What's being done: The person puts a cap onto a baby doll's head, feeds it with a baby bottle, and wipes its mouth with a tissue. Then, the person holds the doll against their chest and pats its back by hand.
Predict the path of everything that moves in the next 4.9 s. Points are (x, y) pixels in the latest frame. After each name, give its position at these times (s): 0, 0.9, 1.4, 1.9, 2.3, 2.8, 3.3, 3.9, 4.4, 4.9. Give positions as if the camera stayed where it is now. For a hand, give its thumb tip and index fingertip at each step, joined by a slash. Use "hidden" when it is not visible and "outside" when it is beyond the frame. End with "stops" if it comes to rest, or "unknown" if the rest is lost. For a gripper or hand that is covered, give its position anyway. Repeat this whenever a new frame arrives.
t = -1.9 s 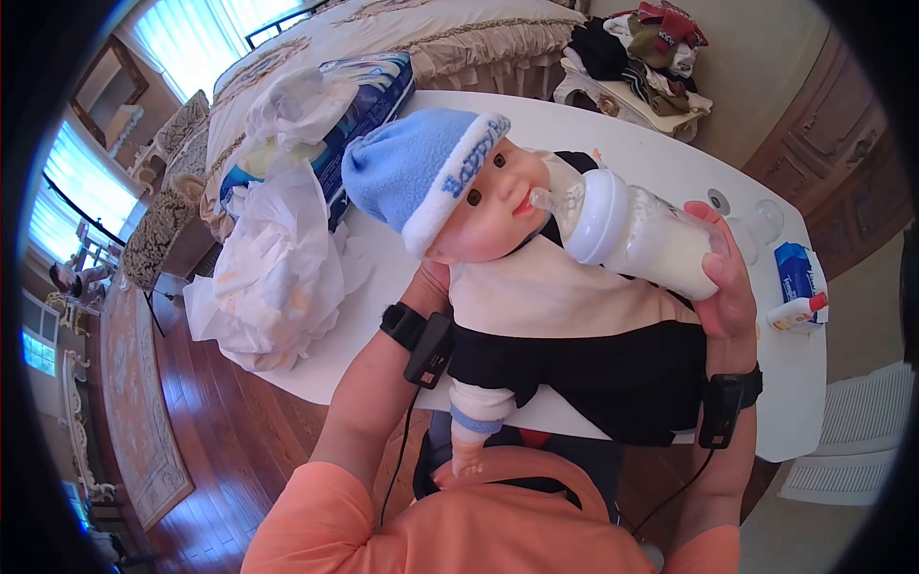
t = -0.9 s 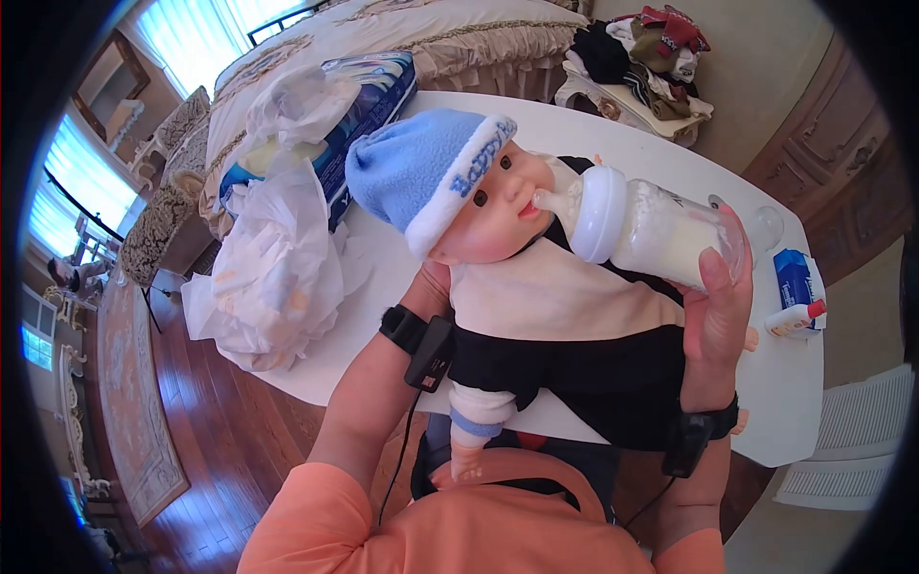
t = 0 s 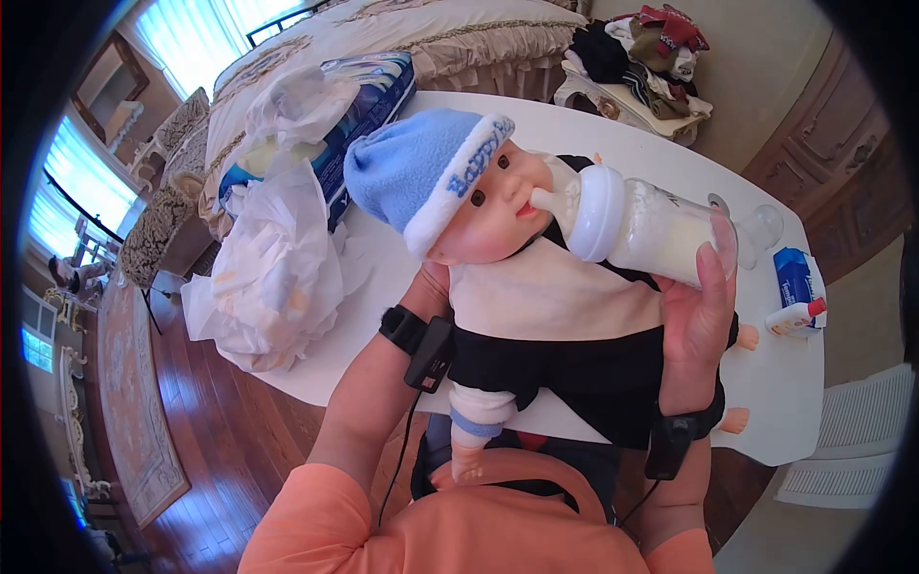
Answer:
left hand: (486, 203)/(504, 176) (479, 199)/(505, 170) (469, 192)/(499, 168) (475, 194)/(500, 169) (472, 193)/(502, 167) (470, 193)/(501, 171) (494, 207)/(508, 171) (482, 200)/(503, 169) stops

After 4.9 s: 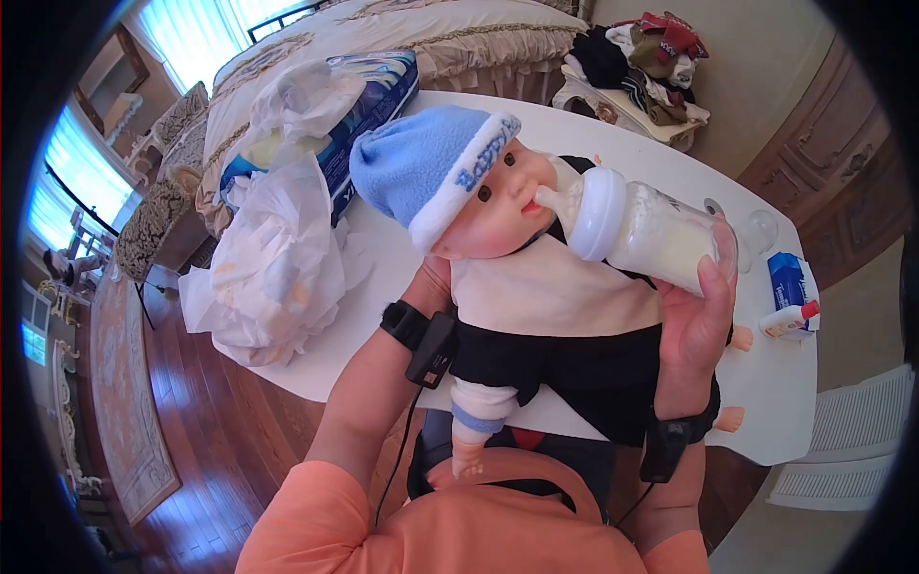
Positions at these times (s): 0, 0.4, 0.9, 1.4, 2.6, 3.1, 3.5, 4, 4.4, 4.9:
left hand: (488, 194)/(510, 170) (487, 200)/(502, 171) (486, 200)/(509, 169) (478, 182)/(504, 155) (469, 179)/(497, 162) unknown

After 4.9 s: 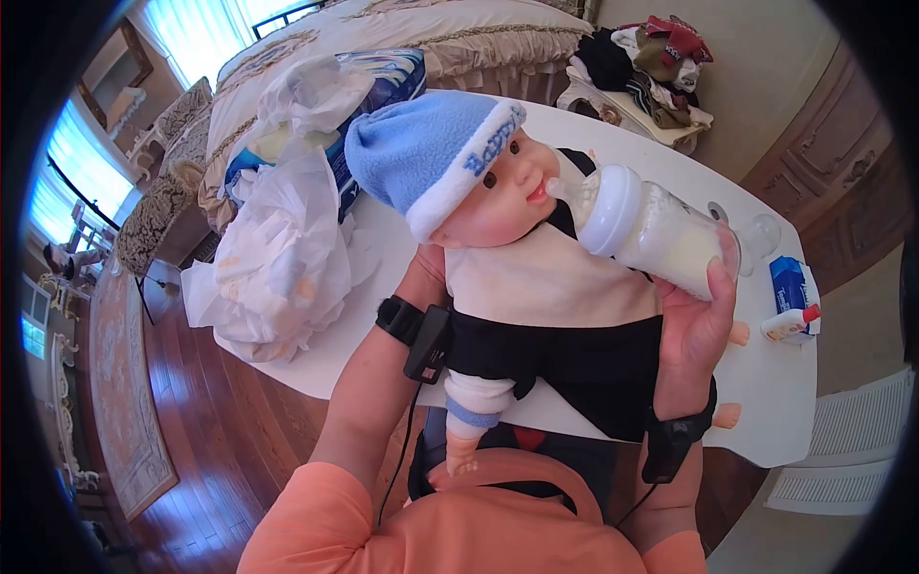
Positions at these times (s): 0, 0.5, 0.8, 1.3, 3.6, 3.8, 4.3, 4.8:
left hand: (478, 175)/(507, 151) (488, 180)/(510, 158) (505, 193)/(513, 160) unknown

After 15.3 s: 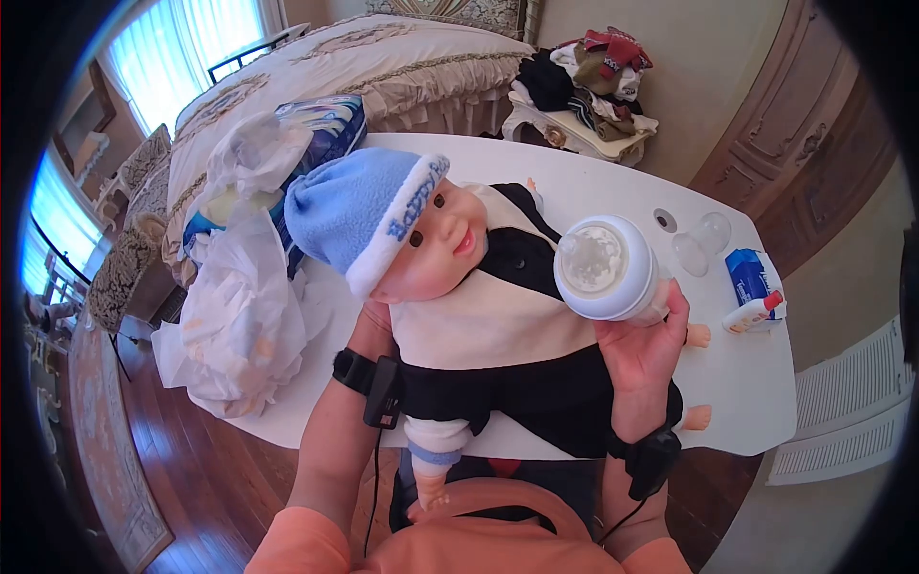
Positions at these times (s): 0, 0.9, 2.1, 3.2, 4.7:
baby bottle with milk: (615, 274) (579, 255) (574, 258) (570, 261) (577, 261)
right hand: (677, 283)/(639, 256) (652, 258)/(629, 230) (645, 266)/(637, 224) (637, 283)/(644, 227) (645, 281)/(653, 234)

